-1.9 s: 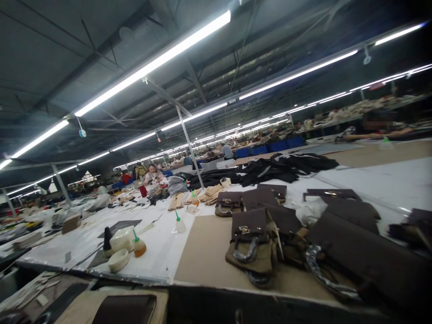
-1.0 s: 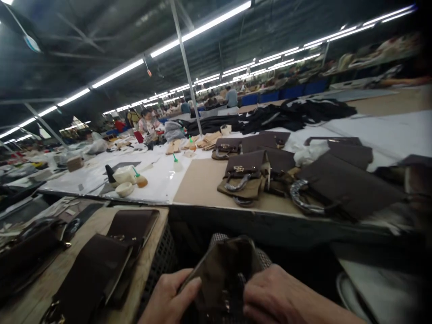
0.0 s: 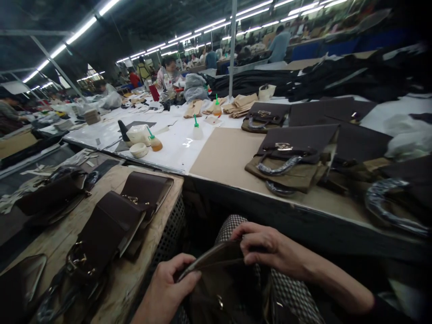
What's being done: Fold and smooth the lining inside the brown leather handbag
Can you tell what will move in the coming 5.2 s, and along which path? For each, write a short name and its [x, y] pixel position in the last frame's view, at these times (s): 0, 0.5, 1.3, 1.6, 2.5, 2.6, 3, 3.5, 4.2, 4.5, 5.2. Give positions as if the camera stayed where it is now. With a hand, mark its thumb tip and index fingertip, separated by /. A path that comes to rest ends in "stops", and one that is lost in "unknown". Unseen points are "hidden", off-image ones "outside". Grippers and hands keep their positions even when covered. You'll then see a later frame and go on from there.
brown leather handbag with olive lining: [226, 290] [230, 285] [222, 295] [223, 300] [240, 264] [242, 261] [245, 283] [245, 275] [288, 317] outside outside
left hand: [202, 271]/[202, 270] [202, 268]/[207, 263] [201, 280]/[204, 276] [202, 296]/[199, 281] unknown
right hand: [244, 259]/[250, 264] [238, 240]/[243, 244] [233, 241]/[234, 242] [226, 252]/[220, 239] [240, 253]/[231, 251] [244, 257]/[235, 254] [243, 250]/[239, 243] [281, 284]/[270, 252] outside/[341, 288] outside/[343, 319] outside

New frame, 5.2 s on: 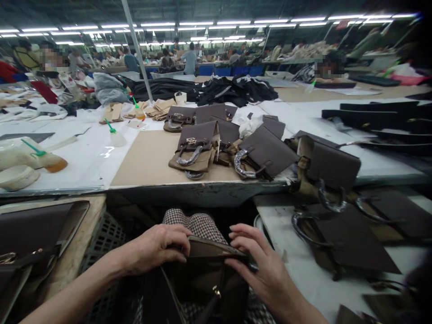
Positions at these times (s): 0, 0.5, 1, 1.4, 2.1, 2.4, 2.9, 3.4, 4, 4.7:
brown leather handbag with olive lining: [203, 286] [202, 285] [195, 283] [198, 281] [203, 280] [204, 278] [200, 280] [204, 282] [188, 276] [210, 297]
left hand: [187, 262]/[189, 263] [185, 264]/[187, 265] [188, 252]/[179, 253] [190, 246]/[183, 249] [189, 242]/[182, 246] [191, 239]/[185, 244] [191, 239]/[183, 244] [194, 243]/[184, 247] [161, 258]/[160, 239] [182, 267]/[182, 272]
right hand: [234, 257]/[230, 249] [230, 257]/[223, 255] [222, 256]/[218, 263] [224, 255]/[216, 239] [223, 253]/[215, 246] [224, 248]/[220, 254] [223, 250]/[220, 259] [209, 252]/[229, 264] [191, 252]/[184, 256] [214, 269]/[205, 277]

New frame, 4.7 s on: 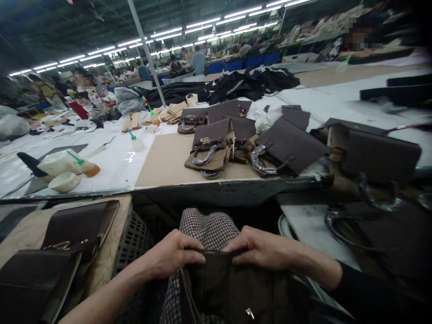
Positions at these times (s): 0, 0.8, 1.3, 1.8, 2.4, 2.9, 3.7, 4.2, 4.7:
brown leather handbag with olive lining: [233, 292] [222, 277] [217, 276] [204, 280] [200, 285] [201, 289] [199, 293] [199, 292] [203, 292]
left hand: [204, 261]/[205, 267] [197, 269]/[198, 253] [187, 272]/[194, 254] [194, 273]/[202, 260] [196, 273]/[201, 265] [197, 276]/[203, 266] [197, 271]/[207, 263] [200, 275]/[199, 265] [201, 258]/[185, 273]
right hand: [235, 265]/[226, 273] [221, 248]/[228, 251] [218, 241]/[219, 246] [224, 241]/[206, 241] [205, 245]/[204, 247] [209, 251]/[205, 252] [211, 256]/[209, 259] [210, 253]/[208, 253] [213, 251]/[211, 252]

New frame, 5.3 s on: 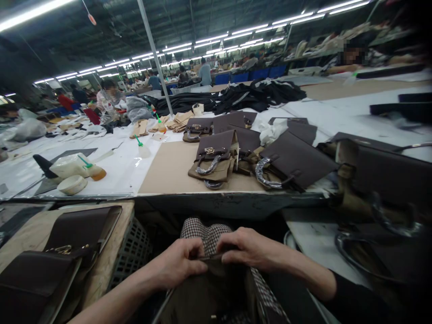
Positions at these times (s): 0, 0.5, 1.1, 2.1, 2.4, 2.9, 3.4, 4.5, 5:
brown leather handbag with olive lining: [213, 293] [232, 291] [236, 291] outside outside outside outside outside outside
left hand: [206, 272]/[200, 263] [226, 270]/[218, 262] [227, 257]/[222, 270] [215, 256]/[209, 263] [205, 271]/[203, 277] outside/[178, 275] outside outside outside
right hand: [224, 260]/[217, 256] [234, 262]/[228, 253] [236, 256]/[236, 265] [280, 300]/[261, 297] [287, 315]/outside [277, 318]/outside outside outside outside

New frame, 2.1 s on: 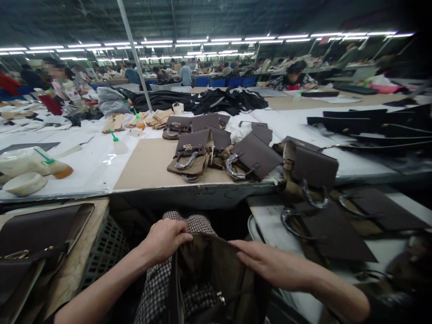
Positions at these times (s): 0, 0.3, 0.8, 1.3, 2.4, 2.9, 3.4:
brown leather handbag with olive lining: [216, 283] [213, 296] [197, 307] [191, 322] outside [190, 314] outside
left hand: [190, 235]/[186, 242] [181, 246]/[180, 252] [160, 323]/[157, 251] outside/[155, 310] outside outside outside
right hand: [237, 255]/[225, 258] [241, 265]/[246, 282] [235, 269]/[236, 281] [156, 315]/[146, 302] outside [180, 296]/[144, 304] [159, 277]/[162, 278]

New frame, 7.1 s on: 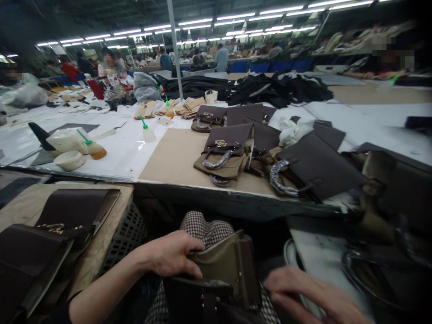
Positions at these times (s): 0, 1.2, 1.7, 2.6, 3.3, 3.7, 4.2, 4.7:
brown leather handbag with olive lining: [216, 281] [213, 287] [212, 290] [214, 294] [211, 301] stops
left hand: [202, 281]/[198, 272] [200, 264]/[201, 252] [197, 255]/[200, 253] [198, 256]/[200, 257] [197, 264]/[200, 263] stops
right hand: [266, 287]/[264, 274] [221, 250]/[219, 253] [222, 256]/[219, 262] [226, 260]/[222, 266] [216, 260]/[215, 261] [214, 259]/[209, 261] [212, 262]/[209, 268] [213, 265]/[215, 268]

